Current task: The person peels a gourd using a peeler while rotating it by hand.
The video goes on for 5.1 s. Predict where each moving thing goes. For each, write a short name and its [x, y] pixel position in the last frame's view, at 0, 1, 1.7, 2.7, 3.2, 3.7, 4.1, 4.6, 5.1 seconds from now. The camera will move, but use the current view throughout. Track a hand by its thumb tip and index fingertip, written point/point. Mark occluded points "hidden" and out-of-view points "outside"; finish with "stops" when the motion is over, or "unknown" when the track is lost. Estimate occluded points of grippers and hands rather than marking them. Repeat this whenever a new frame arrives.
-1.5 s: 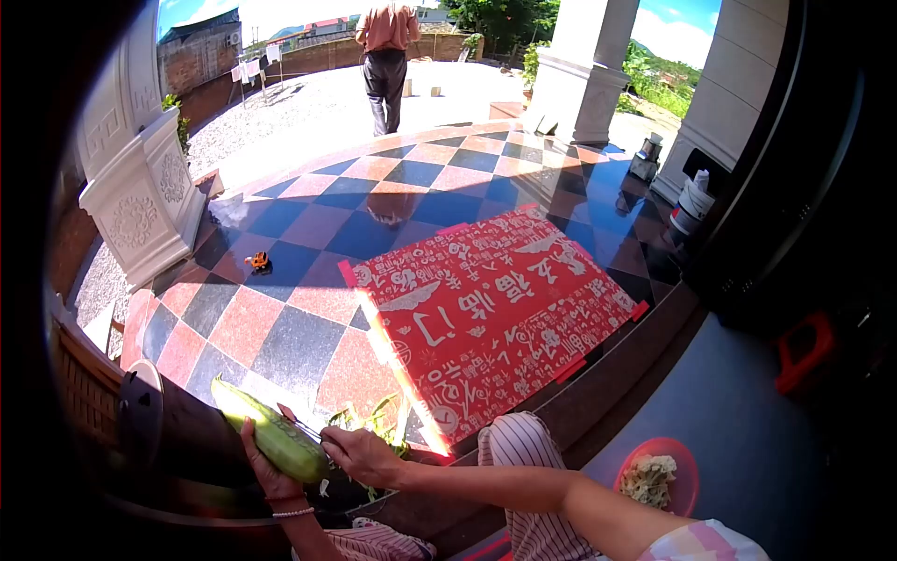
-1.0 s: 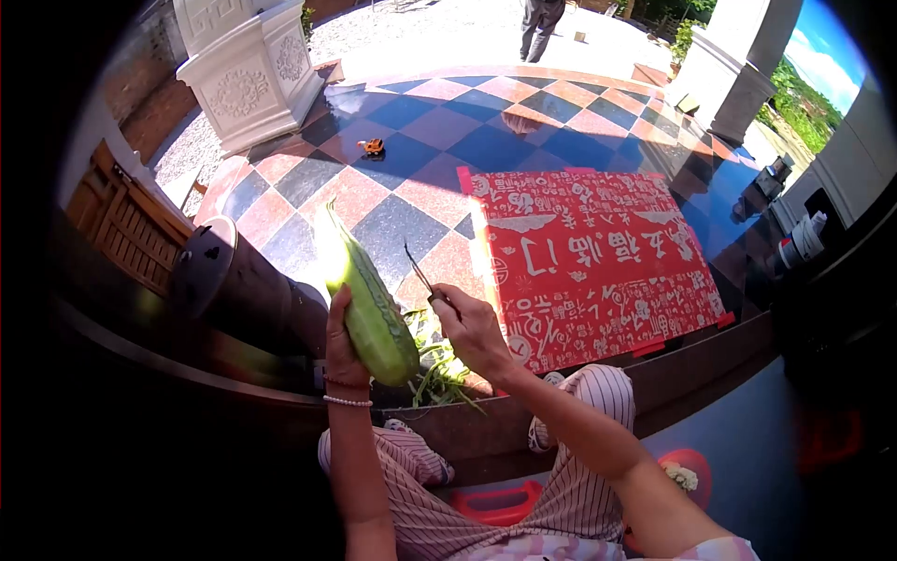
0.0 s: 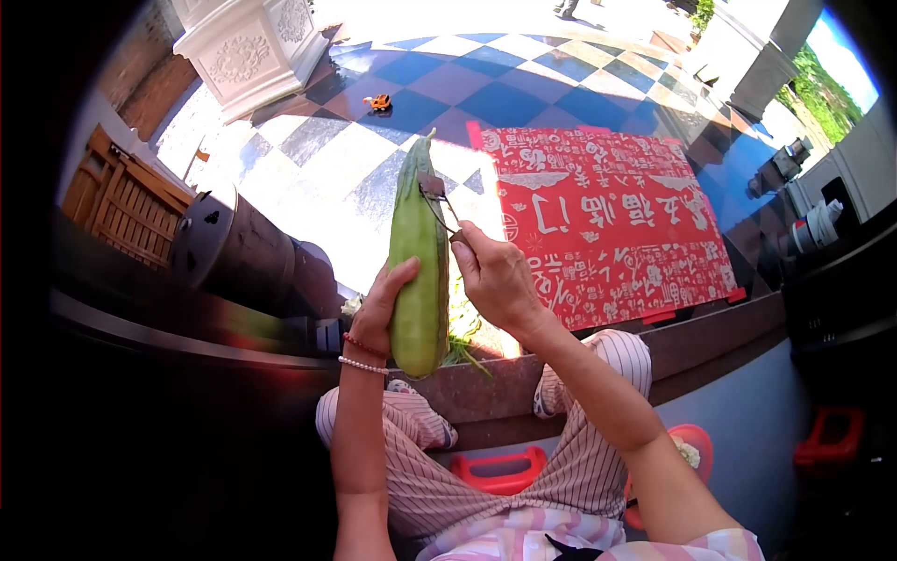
long green gourd: [419, 264] [363, 270] [399, 264] [364, 290] [319, 268] [373, 272] [352, 262] [377, 264] [405, 266]
metal peeler with wooden handle: [450, 227] [428, 251] [431, 234] [404, 309] [410, 327] [421, 255] [445, 237] [429, 235] [439, 213]
left hand: [415, 263]/[432, 258] [330, 237]/[373, 237] [393, 256]/[416, 259] [329, 240]/[358, 242] [277, 249]/[300, 240] [325, 245]/[366, 238] [306, 244]/[355, 233] [330, 244]/[373, 235] [387, 254]/[421, 258]
right hand: [459, 243]/[467, 242] [443, 265]/[440, 266] [440, 252]/[444, 239] [417, 332]/[419, 311] [433, 356]/[431, 327] [400, 284]/[412, 289] [423, 266]/[432, 267] [422, 256]/[431, 243] [451, 229]/[455, 209]

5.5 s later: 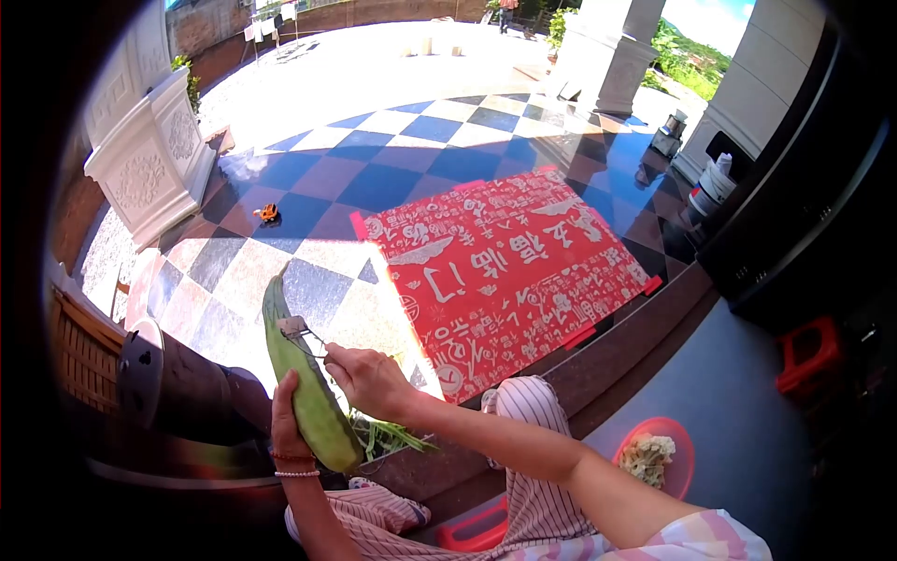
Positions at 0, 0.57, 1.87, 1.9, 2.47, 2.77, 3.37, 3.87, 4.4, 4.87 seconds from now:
long green gourd: [306, 386] [260, 393] [304, 381] [304, 381] [299, 403] [283, 405] [267, 396] [263, 395] [294, 380] [307, 381]
metal peeler with wooden handle: [320, 353] [329, 420] [319, 354] [320, 355] [323, 404] [323, 419] [330, 421] [339, 395] [313, 354] [319, 348]
left hand: [289, 373]/[311, 370] [226, 375]/[242, 367] [292, 372]/[315, 371] [293, 371]/[315, 371] [255, 369]/[282, 363] [235, 370]/[257, 365] [226, 376]/[241, 372] [215, 373]/[234, 358] [270, 369]/[307, 365] [296, 371]/[315, 363]
right hand: [332, 367]/[334, 358] [351, 430]/[352, 420] [329, 366]/[335, 362] [331, 368]/[336, 363] [339, 420]/[341, 408] [345, 436]/[340, 418] [351, 440]/[342, 416] [356, 407]/[353, 394] [327, 368]/[325, 350] [330, 363]/[330, 348]

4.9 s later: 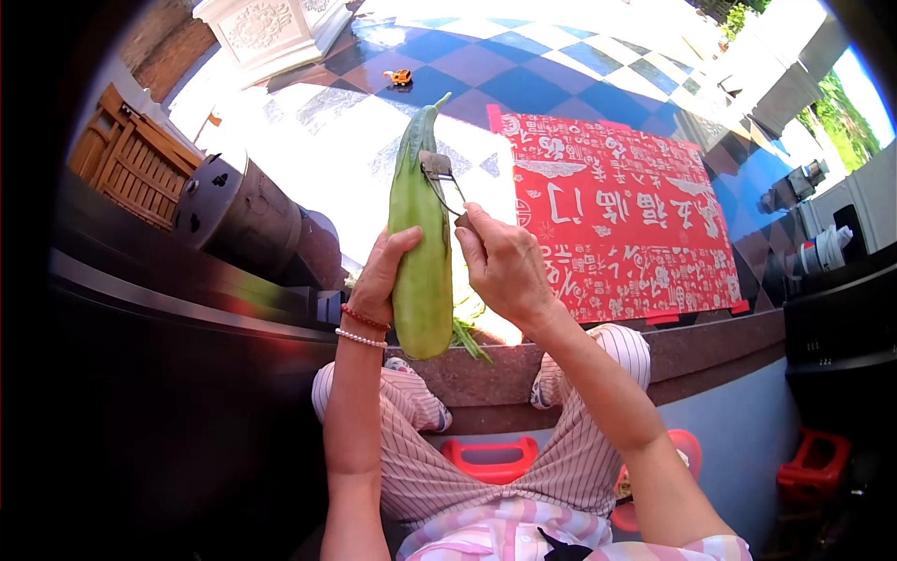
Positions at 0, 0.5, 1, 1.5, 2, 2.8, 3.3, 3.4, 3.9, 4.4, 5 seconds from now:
long green gourd: [421, 241] [401, 255] [420, 239] [403, 235] [395, 253] [374, 238] [391, 239] [391, 239] [399, 242] [398, 242] [381, 230]
metal peeler with wooden handle: [457, 209] [446, 267] [492, 198] [481, 206] [436, 258] [456, 237] [442, 226] [439, 223] [439, 229] [440, 228] outside
left hand: [416, 226]/[436, 225] [376, 204]/[402, 212] [404, 223]/[436, 229] [380, 223]/[426, 219] [363, 208]/[405, 213] [326, 212]/[380, 206] [350, 207]/[402, 212] [354, 207]/[401, 210] [367, 212]/[407, 210] [366, 212]/[406, 211] [356, 214]/[399, 224]
right hand: [465, 231]/[469, 215] [464, 284]/[469, 278] [462, 218]/[474, 211] [467, 238]/[489, 226] [449, 278]/[452, 240] [463, 251]/[463, 246] [449, 240]/[453, 220] [447, 238]/[449, 219] [443, 246]/[448, 225] [442, 246]/[449, 223] unknown

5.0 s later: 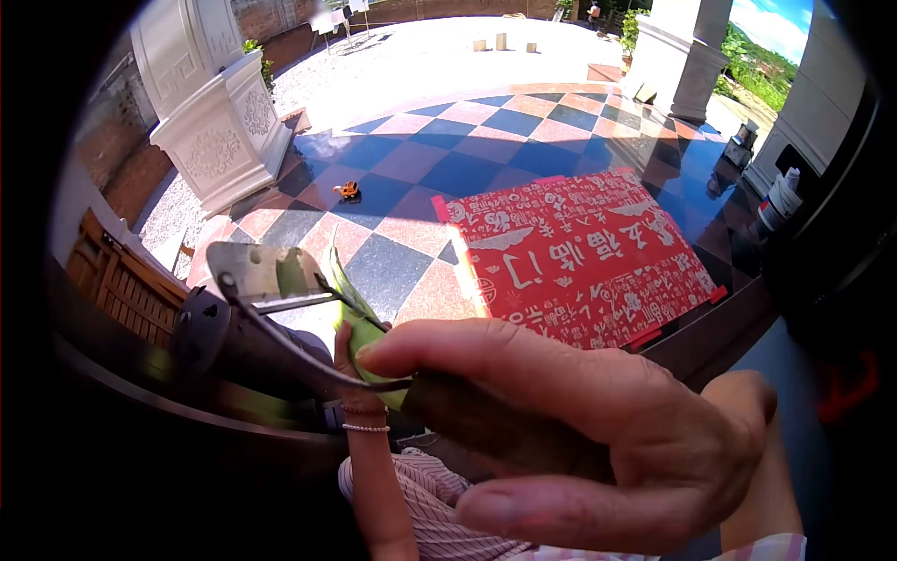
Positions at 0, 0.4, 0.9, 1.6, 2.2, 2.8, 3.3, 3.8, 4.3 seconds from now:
long green gourd: [364, 334] [370, 353] [361, 345] [401, 334] [378, 354] [375, 353] [367, 360] [351, 352] [329, 343]
metal peeler with wooden handle: [385, 372] [183, 550] [395, 307] [415, 292] [416, 351] [400, 343] [413, 377] [428, 360] [417, 414]
left hand: [342, 325]/[377, 326] [335, 329]/[372, 324] [327, 329]/[373, 327] [390, 326]/[416, 329] [344, 320]/[369, 319] [337, 317]/[372, 315] [327, 320]/[357, 319] [305, 323]/[325, 316] [286, 332]/[305, 324]
right hand: [470, 509]/[376, 363] outside/[206, 559] [416, 328]/[412, 303] [429, 303]/[426, 287] [435, 355]/[429, 348] [421, 356]/[413, 331] [434, 393]/[425, 370] [450, 375]/[440, 352] [446, 431]/[430, 401]

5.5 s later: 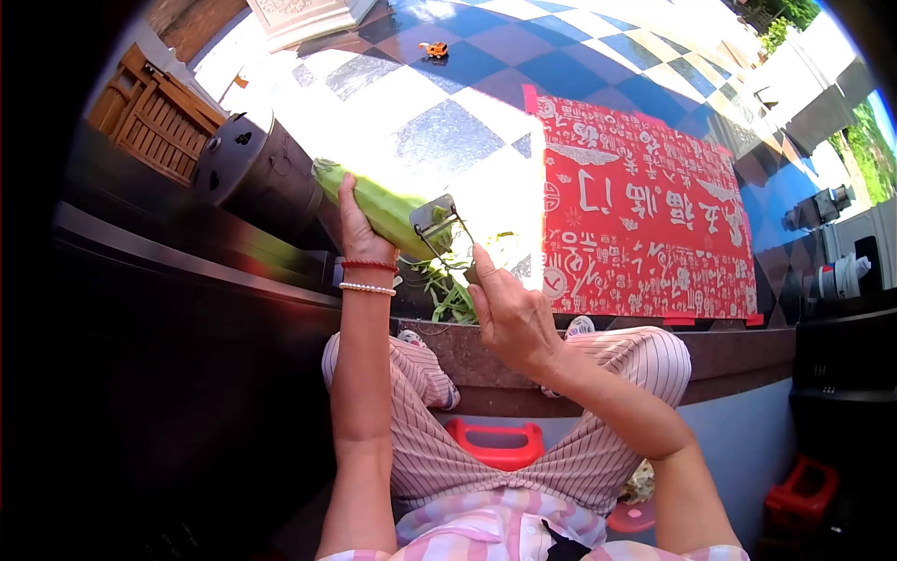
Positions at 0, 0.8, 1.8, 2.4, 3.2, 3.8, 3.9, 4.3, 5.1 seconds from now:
long green gourd: [385, 212] [388, 211] [379, 212] [402, 213] [451, 207] [476, 221] [487, 232] [536, 275] [437, 183]
metal peeler with wooden handle: [461, 259] [462, 262] [475, 235] [491, 231] [531, 222] [598, 198] [644, 190] [668, 199] [598, 238]
left hand: [346, 174]/[369, 172] [349, 176]/[373, 175] [340, 177]/[371, 179] [368, 169]/[408, 185] [426, 181]/[474, 207] [458, 203]/[499, 227] [474, 215]/[513, 238] [502, 237]/[552, 285] [362, 190]/[398, 169]
right hand: [472, 292]/[481, 245] [478, 295]/[485, 250] [480, 243]/[474, 247] [471, 256]/[478, 251] [502, 225]/[499, 235] [567, 188]/[559, 195] [615, 169]/[603, 173] [661, 173]/[641, 177] [574, 213]/[559, 213]

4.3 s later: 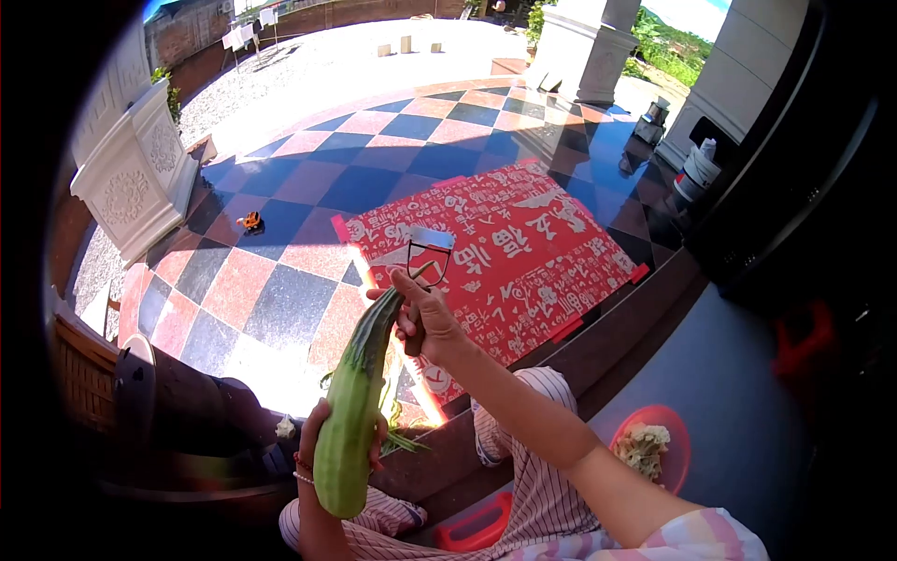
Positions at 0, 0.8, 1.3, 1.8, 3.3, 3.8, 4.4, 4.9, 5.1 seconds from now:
long green gourd: [353, 407] [263, 375] [241, 412] [248, 400] [271, 419] [257, 421] [253, 410] [226, 416] [228, 412]
metal peeler with wooden handle: [421, 285] [391, 349] [326, 461] [345, 371] [292, 418] [303, 444] [329, 435] [327, 375] [335, 351]
left hand: [316, 394]/[377, 404] [225, 402]/[240, 374] [196, 403]/[221, 379] [209, 395]/[242, 377] [221, 380]/[247, 369] [206, 386]/[230, 375] [202, 383]/[219, 373] [179, 410]/[202, 378] [179, 419]/[202, 378]
right hand: [398, 272]/[393, 282] [360, 343]/[353, 348] [331, 469]/[313, 428] [344, 391]/[346, 372] [311, 431]/[301, 403] [327, 455]/[310, 433] [347, 432]/[349, 436] [344, 365]/[326, 384] [350, 344]/[336, 355]

